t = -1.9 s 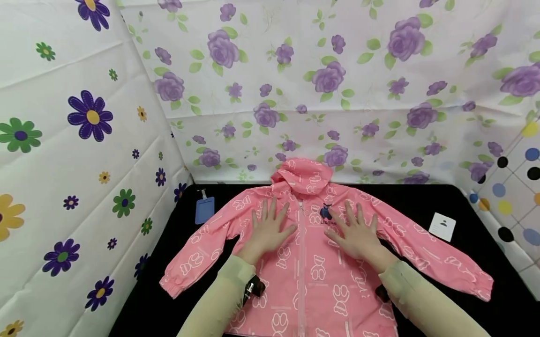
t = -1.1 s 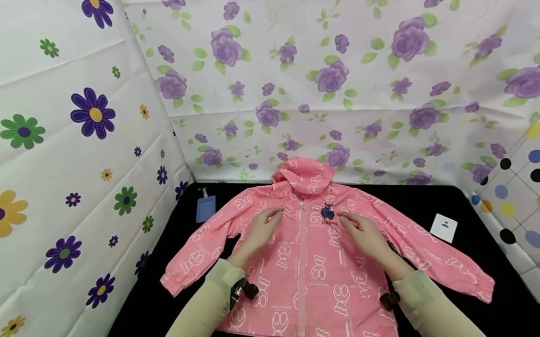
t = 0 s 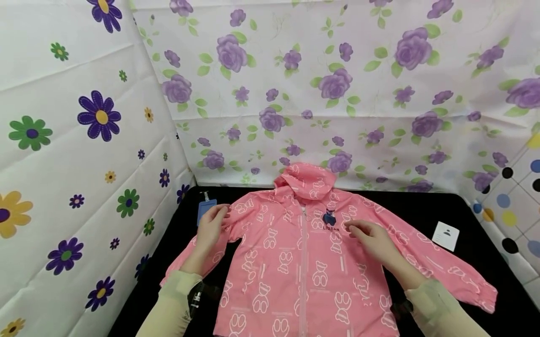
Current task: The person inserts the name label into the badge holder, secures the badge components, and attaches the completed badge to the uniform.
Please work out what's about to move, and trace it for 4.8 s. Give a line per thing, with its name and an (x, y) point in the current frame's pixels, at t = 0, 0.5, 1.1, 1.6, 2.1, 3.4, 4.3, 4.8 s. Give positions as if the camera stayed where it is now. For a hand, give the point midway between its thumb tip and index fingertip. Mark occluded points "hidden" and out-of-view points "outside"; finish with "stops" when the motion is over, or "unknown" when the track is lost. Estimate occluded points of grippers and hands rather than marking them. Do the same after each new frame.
blue badge holder: (206, 210) (206, 210) (207, 211) (207, 210) (207, 210) (206, 210) (201, 202) (226, 197)
metal badge clip with clear strap: (206, 197) (206, 197) (206, 197) (206, 197) (206, 197) (209, 197) (211, 193) (240, 185)
left hand: (226, 204) (204, 201) (201, 205) (206, 210) (206, 214) (203, 211) (198, 202) (221, 197)

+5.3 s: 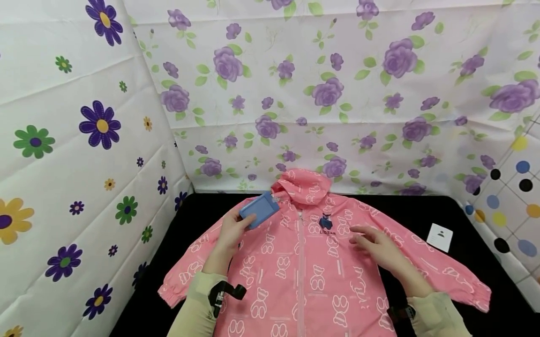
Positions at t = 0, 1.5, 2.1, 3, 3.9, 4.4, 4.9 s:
blue badge holder: (259, 210) (306, 235) (305, 235) (303, 237) (311, 237) (315, 243) (315, 244)
metal badge clip with clear strap: (278, 199) (332, 236) stops
left hand: (253, 211) (295, 231) (294, 231) (292, 229) (292, 229) (296, 229) (313, 228)
right hand: (347, 230) (331, 228) (331, 231) (328, 234) (330, 232) stops

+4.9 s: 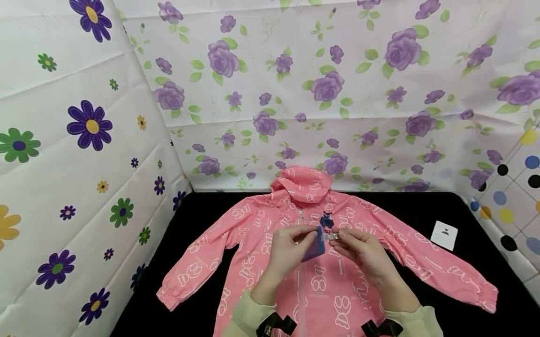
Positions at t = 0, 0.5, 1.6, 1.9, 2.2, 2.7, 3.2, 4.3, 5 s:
blue badge holder: (316, 244) (321, 241) (317, 230) (318, 230) (319, 231) (318, 239) (317, 243) (319, 233) (319, 236)

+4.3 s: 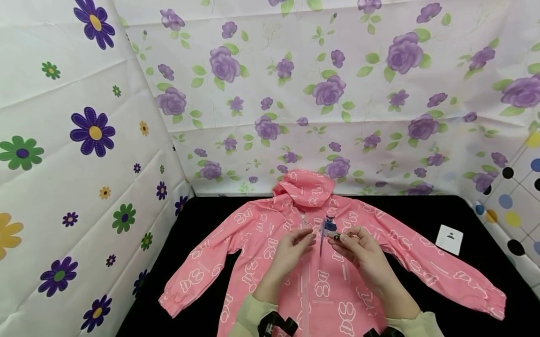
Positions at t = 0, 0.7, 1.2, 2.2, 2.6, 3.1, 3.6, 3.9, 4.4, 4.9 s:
blue badge holder: (322, 238) (322, 240) (316, 237) (314, 238) (313, 239) (312, 239) (310, 238) (308, 238) (304, 236) (300, 235)
metal badge clip with clear strap: (334, 236) (335, 236) (336, 234) (336, 237) (337, 239) (338, 239) (338, 238) (339, 238) (340, 241) (354, 244)
left hand: (308, 230) (316, 237) (305, 232) (300, 232) (299, 233) (298, 232) (295, 232) (293, 230) (289, 228) (285, 229)
right hand: (338, 233) (338, 233) (339, 229) (340, 233) (341, 234) (341, 236) (340, 235) (338, 234) (342, 235) (353, 237)

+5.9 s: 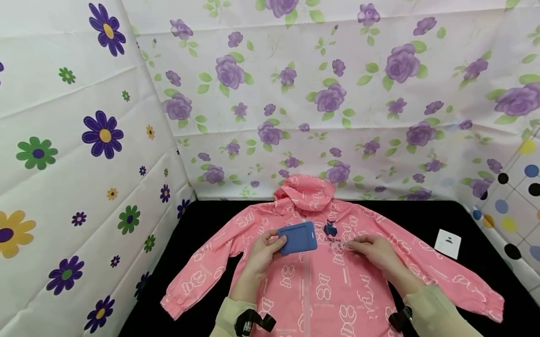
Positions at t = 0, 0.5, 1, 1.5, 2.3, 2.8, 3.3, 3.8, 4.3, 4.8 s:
blue badge holder: (297, 238) (298, 239) (300, 240) (303, 239) (305, 241) (304, 238) (304, 237) (306, 240) (310, 239) (315, 242)
left hand: (282, 233) (284, 233) (286, 234) (287, 233) (290, 236) (289, 235) (287, 235) (291, 238) (295, 238) (295, 242)
right hand: (343, 241) (344, 240) (348, 240) (355, 231) (353, 236) (351, 237) (344, 238) (337, 241) stops

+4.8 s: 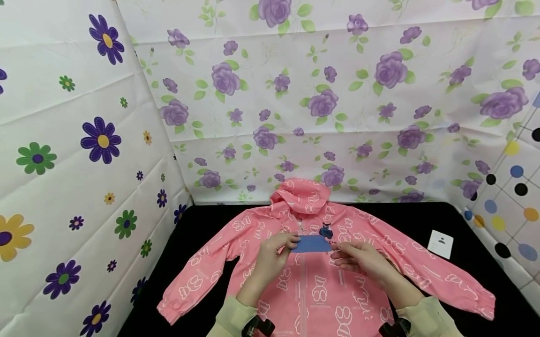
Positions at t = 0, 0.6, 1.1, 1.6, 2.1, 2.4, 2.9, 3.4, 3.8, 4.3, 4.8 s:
blue badge holder: (310, 243) (315, 247) (315, 249) (315, 250) (316, 250) (317, 250) (317, 255) (315, 256) stops
left hand: (290, 243) (297, 249) (298, 251) (297, 251) (293, 240) (290, 234) (295, 242) (298, 247) (299, 250) stops
right hand: (329, 243) (327, 244) (326, 245) (325, 247) (326, 247) (327, 249) (326, 251) (326, 253) stops

